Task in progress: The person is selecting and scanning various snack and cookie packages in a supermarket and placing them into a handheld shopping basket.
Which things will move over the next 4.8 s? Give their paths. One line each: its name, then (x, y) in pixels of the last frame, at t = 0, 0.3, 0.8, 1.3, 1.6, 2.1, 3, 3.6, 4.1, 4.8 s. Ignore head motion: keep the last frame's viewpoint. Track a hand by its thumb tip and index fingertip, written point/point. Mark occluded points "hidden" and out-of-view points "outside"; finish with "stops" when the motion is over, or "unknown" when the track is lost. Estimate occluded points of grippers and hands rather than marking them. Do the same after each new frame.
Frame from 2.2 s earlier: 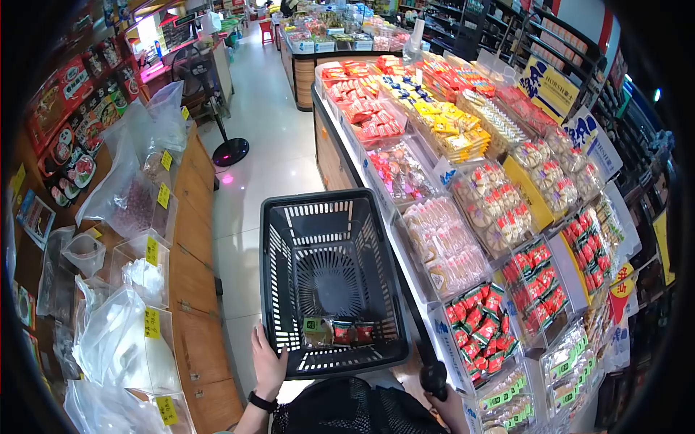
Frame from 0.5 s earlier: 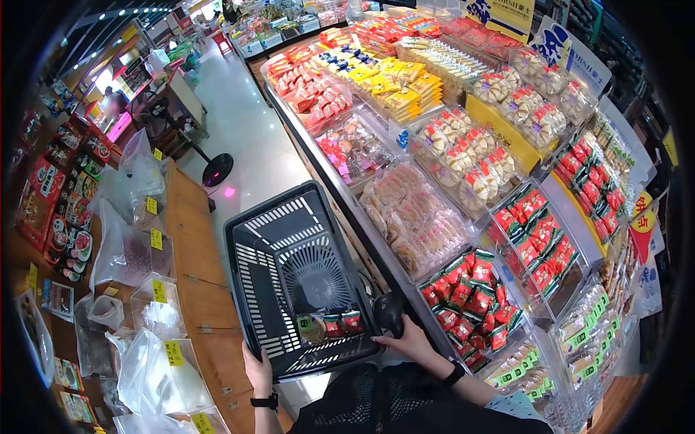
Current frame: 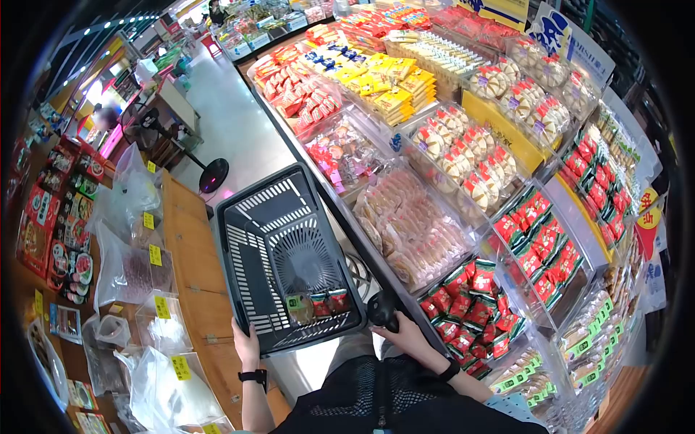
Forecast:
black shopping basket: (291, 263) (273, 233) (262, 209) (266, 203) (265, 206) (261, 223) (257, 211) (254, 212) (258, 204) (248, 159)
black barcode scanner: (382, 310) (358, 281) (343, 247) (345, 241) (342, 243) (336, 245) (323, 238) (322, 230) (323, 216) (310, 184)
clear-wrapped brown pastry: hidden hidden hidden (361, 197) (352, 196) (261, 212) (293, 243) (290, 233) stops
left hand: (252, 325)/(233, 317) (239, 296)/(224, 289) (292, 212)/(291, 185) (366, 220)/(365, 197) (353, 211)/(354, 199) (257, 211)/(260, 215) (296, 240)/(296, 240) (225, 210)/(214, 206) (228, 256)/(205, 253) (224, 177)/(218, 162)
right hand: (374, 330)/(390, 318) (349, 298)/(365, 289) (326, 265)/(349, 256) (324, 254)/(349, 252) (323, 257)/(348, 253) (318, 263)/(340, 256) (304, 257)/(328, 246) (303, 250)/(325, 236) (304, 237)/(327, 224) (288, 193)/(316, 192)

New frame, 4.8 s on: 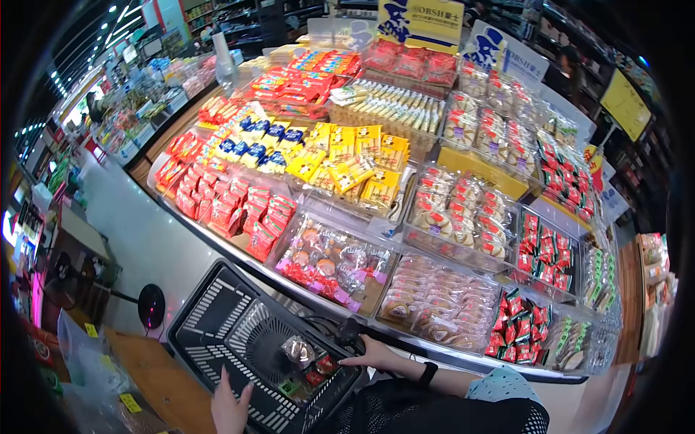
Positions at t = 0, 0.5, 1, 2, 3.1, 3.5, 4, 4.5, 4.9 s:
black shopping basket: (258, 347) (235, 331) (251, 323) (253, 343) (251, 360) (251, 358) stops
clear pack of pale round pastry: (424, 225) (424, 225) (427, 216) (407, 221) (294, 353) (293, 357) (285, 366) stops
left hand: (253, 390)/(223, 370) (441, 266)/(446, 238) (455, 226)/(455, 206) (425, 234)/(412, 209) (294, 355)/(271, 364) (278, 347)/(277, 347) (260, 333)/(245, 329) (335, 277)/(293, 251) (336, 299)/(307, 271)
right hand: (343, 364)/(353, 337) (346, 360)/(364, 333) (356, 356)/(367, 333) (355, 362)/(358, 334) (342, 373)/(346, 348) (344, 370)/(351, 348) (342, 368)/(349, 347) stops

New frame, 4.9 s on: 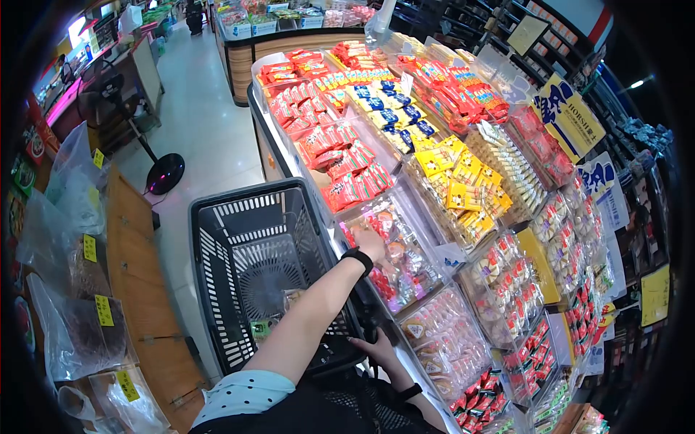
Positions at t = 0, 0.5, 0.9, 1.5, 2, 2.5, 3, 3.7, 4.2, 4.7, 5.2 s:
black shopping basket: (268, 277) (272, 279) (268, 277) (262, 293) (263, 291) (267, 297) (250, 239) (207, 159) (221, 149) (230, 134) (259, 118)
black barcode scanner: (367, 324) (370, 325) (366, 324) (361, 327) (364, 323) (370, 325) (344, 290) (272, 189) (283, 181) (293, 179) (288, 182)
pink and red clear cookie packs: (382, 269) (389, 278) (355, 243) (255, 293) (265, 300) (219, 201) stops
left hand: (388, 279)/(371, 238) (402, 278)/(395, 274) (335, 238)/(337, 221) (233, 300)/(241, 298) (244, 300)/(249, 298) (238, 350)/(213, 333) (219, 316)/(181, 288) (171, 221)/(153, 194) (187, 191)/(167, 170) (369, 112)/(369, 104) (447, 143)/(421, 118)
right hand: (352, 340)/(365, 326) (354, 341)/(370, 323) (351, 344)/(364, 326) (345, 352)/(357, 332) (350, 350)/(359, 331) (353, 349)/(363, 328) (329, 312)/(339, 297) (249, 196)/(275, 198) (260, 184)/(286, 192) (272, 187)/(298, 190) (285, 180)/(303, 158)

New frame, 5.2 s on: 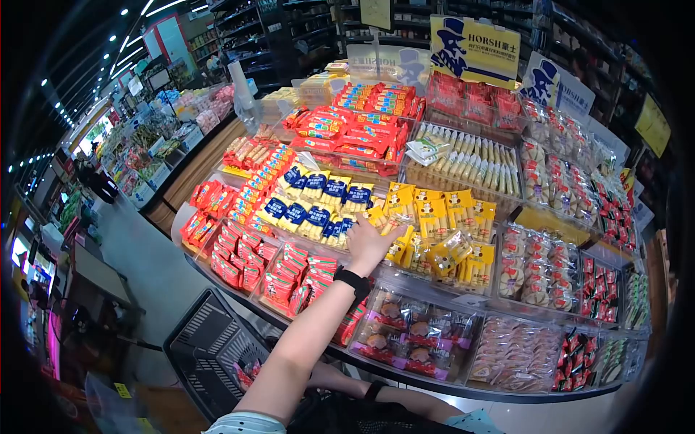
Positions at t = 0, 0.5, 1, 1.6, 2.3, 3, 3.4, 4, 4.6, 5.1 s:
black shopping basket: (223, 353) (216, 365) (215, 377) (219, 372) (219, 370) (218, 366) (217, 361) (225, 363) (224, 379) (224, 378)
yellow snack packs: (378, 219) (345, 252) (254, 373) (255, 347) (254, 349) hidden hidden (251, 352) stops
blue and cream snack pack: hidden hidden hidden hidden (293, 230) (293, 230) (293, 230) (303, 227) (222, 352) (247, 354)
left hand: (404, 231)/(357, 216) (335, 247)/(338, 244) (227, 368)/(238, 361) (242, 349)/(245, 354) (248, 357)/(233, 353) (289, 260)/(272, 240) (321, 224)/(285, 210) (329, 240)/(307, 219) (233, 352)/(233, 349) (261, 358)/(246, 358)
right hand: (292, 389)/(287, 349) (291, 385)/(294, 375) (285, 399)/(292, 376) (284, 395)/(298, 374) (280, 390)/(294, 370) (290, 389)/(303, 368) (290, 386)/(304, 357) (292, 388)/(304, 361) (288, 397)/(290, 388) (283, 397)/(293, 381)

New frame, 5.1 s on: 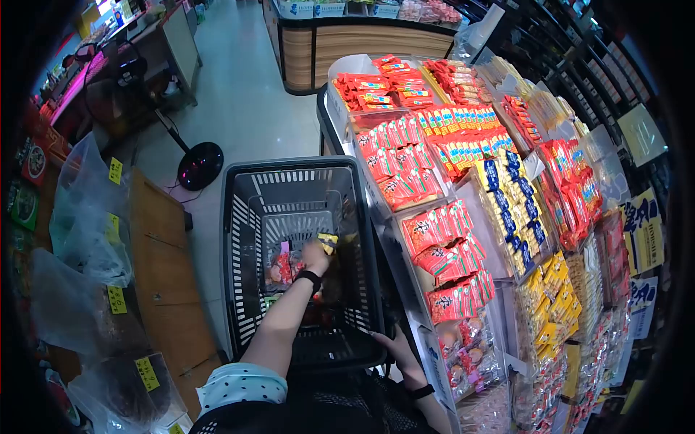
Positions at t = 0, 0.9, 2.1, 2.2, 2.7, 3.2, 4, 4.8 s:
black shopping basket: (301, 260) (303, 249) (316, 256) (317, 255) (323, 257) (325, 256) (318, 260) (300, 268)
black barcode scanner: (389, 319) (393, 311) (401, 317) (401, 318) (406, 314) (407, 314) (404, 317) (391, 323)
left hand: (335, 258)/(315, 244) (339, 248)/(310, 228) (446, 280)/(473, 262) (447, 290)/(474, 277) (467, 235)/(458, 223) (443, 255)/(442, 227) (448, 269)/(457, 229) (441, 271)/(451, 234)
right hand: (373, 334)/(382, 318) (376, 329)/(385, 317) (387, 334)/(393, 317) (388, 333)/(394, 317) (392, 332)/(397, 316) (392, 331)/(398, 314) (389, 334)/(394, 317) (377, 337)/(384, 324)

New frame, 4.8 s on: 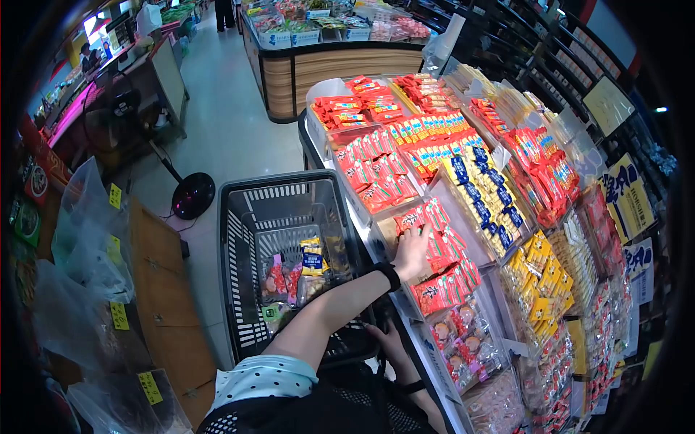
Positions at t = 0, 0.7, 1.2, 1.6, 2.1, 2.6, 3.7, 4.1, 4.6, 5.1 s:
black shopping basket: (291, 269) (293, 261) (288, 258) (287, 263) (296, 275) (280, 282) (244, 241) (232, 154) (235, 130) (229, 123)
black barcode scanner: (381, 314) (379, 307) (377, 303) (376, 306) (382, 311) (382, 320) (340, 270) (303, 178) (296, 148) (280, 133)
red rice cracker packs: (413, 233) (297, 241) (293, 237) (292, 236) stops
left hand: (423, 260)/(426, 224) (299, 236)/(277, 220) (300, 235)/(272, 225) (296, 231)/(282, 226) (244, 331)/(210, 317) (236, 354)/(215, 343) (211, 312)/(196, 297) (190, 211)/(182, 200) (190, 180)/(182, 175) (187, 169)/(181, 164)
right hand: (368, 327)/(375, 316) (363, 321)/(370, 312) (365, 320)/(369, 308) (360, 323)/(367, 310) (369, 330)/(375, 317) (359, 338)/(384, 320) (319, 289)/(345, 277) (283, 192)/(309, 181) (277, 158)/(302, 150) (261, 144)/(284, 137)

